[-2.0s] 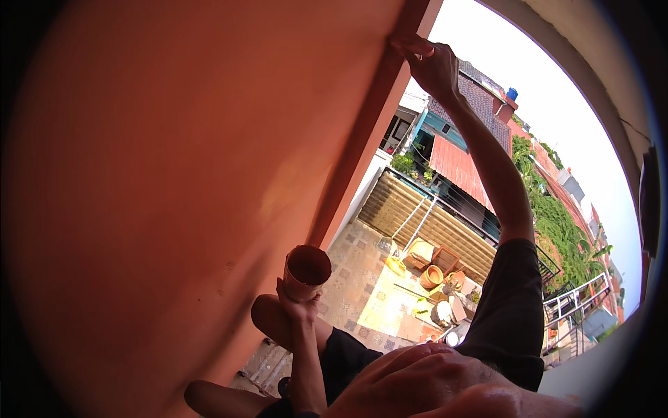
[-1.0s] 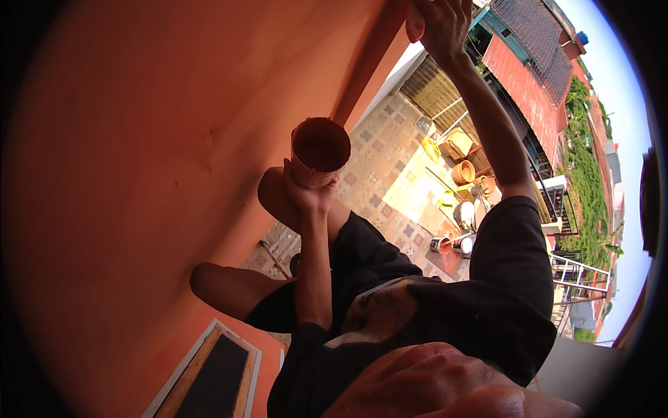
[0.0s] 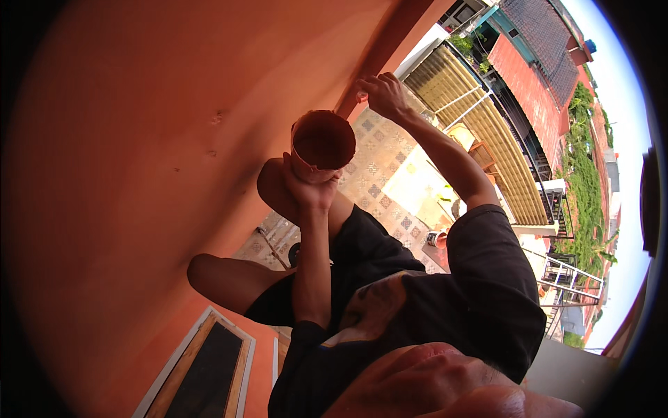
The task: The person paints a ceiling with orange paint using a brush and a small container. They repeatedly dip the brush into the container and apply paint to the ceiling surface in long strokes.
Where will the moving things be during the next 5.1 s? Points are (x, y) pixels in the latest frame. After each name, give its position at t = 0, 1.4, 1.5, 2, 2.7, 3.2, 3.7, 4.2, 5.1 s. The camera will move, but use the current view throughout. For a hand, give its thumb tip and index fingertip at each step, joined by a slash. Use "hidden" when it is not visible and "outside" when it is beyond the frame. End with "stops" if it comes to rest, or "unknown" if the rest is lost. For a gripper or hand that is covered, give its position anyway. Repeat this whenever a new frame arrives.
small orange paint container: (322, 145) (321, 152) (322, 154) (321, 151) (317, 149) (299, 148) (275, 196) (270, 211) (272, 212)
wooden-handled paintbrush: (361, 91) (380, 88) (392, 75) (395, 73) (358, 112) (378, 171) (372, 154) (364, 150) (358, 156)
left hand: (280, 156)/(307, 139) (278, 159)/(306, 141) (278, 161)/(306, 142) (279, 158)/(306, 141) (275, 158)/(301, 143) (278, 154)/(302, 137) (264, 205)/(291, 182) (256, 224)/(284, 197) (247, 231)/(270, 196)
right hand: (369, 87)/(360, 80) (373, 88)/(373, 77) (383, 78)/(385, 67) (384, 75)/(387, 62) (358, 114)/(357, 107) (375, 167)/(374, 163) (375, 148)/(372, 145) (375, 147)/(368, 147) (384, 143)/(364, 131)

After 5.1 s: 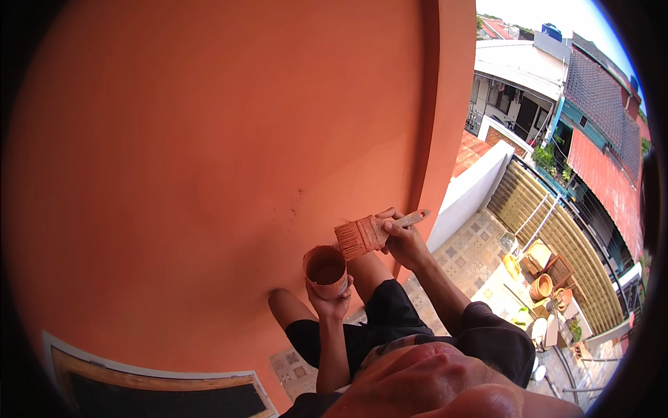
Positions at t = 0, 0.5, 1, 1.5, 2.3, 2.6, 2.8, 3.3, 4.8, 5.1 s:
small orange paint container: (327, 272) (342, 284) (340, 288) (342, 290) (338, 288) (339, 288) (337, 287) (329, 285) (333, 285) (331, 279)
wooden-handled paintbrush: (374, 231) (373, 249) (372, 262) (374, 262) (369, 257) (367, 257) (364, 256) (356, 253) (351, 256) (347, 254)
left hand: (306, 277)/(329, 261) (319, 279)/(341, 265) (316, 283)/(339, 268) (316, 286)/(338, 271) (310, 287)/(333, 271) (310, 288)/(330, 274) (308, 290)/(326, 276) (297, 288)/(316, 272) (299, 282)/(319, 265) (293, 284)/(317, 264)
right hand: (387, 222)/(380, 218) (371, 253)/(369, 239) (367, 267)/(365, 253) (371, 264)/(369, 253) (370, 249)/(368, 248) (367, 248)/(365, 249) (366, 248)/(362, 248) (357, 246)/(358, 243) (347, 261)/(346, 255) (346, 260)/(343, 255)

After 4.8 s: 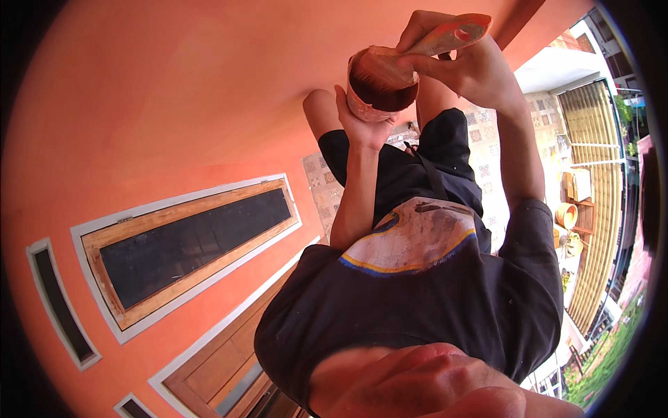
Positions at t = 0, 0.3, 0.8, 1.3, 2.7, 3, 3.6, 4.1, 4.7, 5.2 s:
small orange paint container: (378, 91) (376, 83) (371, 88) (374, 77) (372, 81) (370, 80) (376, 77) (380, 75) (373, 70) (361, 69)
wooden-handled paintbrush: (411, 56) (406, 52) (383, 61) (402, 68) (410, 49) (424, 44) (443, 44) (421, 58) (417, 53) (412, 45)
right hand: (405, 62)/(405, 53) (403, 61)/(399, 52) (378, 75)/(382, 66) (400, 67)/(387, 57) (407, 38)/(413, 40) (434, 28)/(441, 35) (454, 31)/(462, 37) (415, 65)/(421, 58) (416, 54)/(421, 48) (441, 35)/(434, 37)

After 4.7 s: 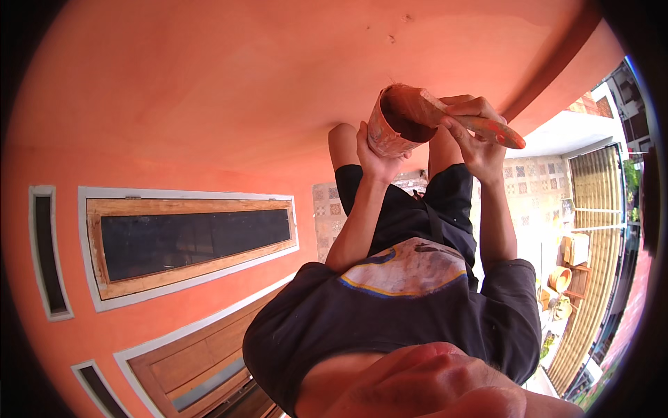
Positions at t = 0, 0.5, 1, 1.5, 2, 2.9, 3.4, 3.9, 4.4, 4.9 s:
small orange paint container: (400, 121) (389, 118) (400, 116) (413, 97) (387, 100) (378, 105) (377, 101) stops
wooden-handled paintbrush: (444, 117) (440, 105) (456, 108) (519, 77) (481, 62) (515, 55) (478, 60) (502, 49) (559, 100) (575, 104)
left hand: (357, 122)/(386, 111) (357, 117)/(385, 107) (374, 108)/(407, 106) (395, 95)/(429, 97) (379, 100)/(407, 94) (375, 106)/(401, 99) (375, 101)/(401, 95) stops
right hand: (442, 118)/(448, 112) (468, 100)/(461, 101) (475, 102)/(466, 99) (529, 86)/(523, 78) (483, 62)/(481, 50) (508, 51)/(517, 46) (474, 53)/(483, 42) (499, 46)/(510, 40) (554, 63)/(563, 59) (563, 54)/(573, 51)

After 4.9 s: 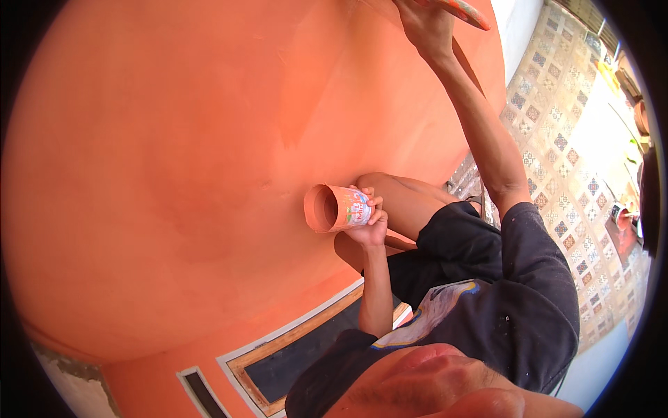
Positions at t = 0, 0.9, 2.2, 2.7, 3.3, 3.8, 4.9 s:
wooden-handled paintbrush: (459, 10) (385, 50) (387, 52) (458, 12) (443, 40) (367, 97) (328, 160)
left hand: (336, 209)/(350, 186) (337, 209)/(350, 187) (338, 210)/(349, 187) (342, 211)/(351, 188) (342, 212)/(351, 189) (344, 213)/(352, 191) (345, 221)/(354, 193)
right hand: outside (373, 49)/(376, 36) (372, 56)/(377, 40) outside (401, 28)/(401, 18) (361, 104)/(356, 93) (327, 154)/(319, 147)

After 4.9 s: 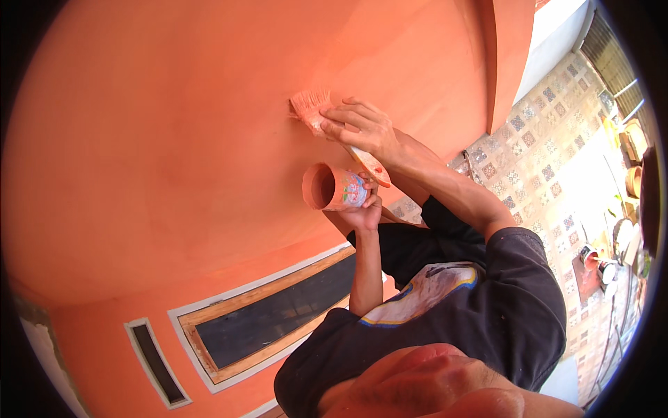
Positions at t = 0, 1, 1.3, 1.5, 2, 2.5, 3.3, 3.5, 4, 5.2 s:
small orange paint container: (333, 188) (333, 189) (331, 189) (331, 190) (330, 191) (339, 192) (372, 167) (374, 170) (377, 158) (378, 155)
wooden-handled paintbrush: (334, 132) (441, 18) (340, 133) (351, 97) (341, 131) (424, 110) (436, 113) (425, 110) (397, 113) (374, 145)
left hand: (329, 196)/(346, 170) (331, 195)/(346, 172) (330, 194)/(344, 172) (327, 197)/(346, 174) (329, 198)/(345, 172) (326, 204)/(346, 173) (335, 174)/(358, 152) (337, 176)/(360, 153) (342, 175)/(368, 153) (345, 167)/(370, 142)
right hand: (334, 124)/(329, 115) (409, 11)/outside (341, 127)/(333, 121) (349, 101)/(342, 90) (341, 131)/(333, 117) (416, 108)/(418, 106) (442, 105)/(440, 107) (433, 101)/(431, 103) (404, 101)/(403, 104) (371, 149)/(366, 141)

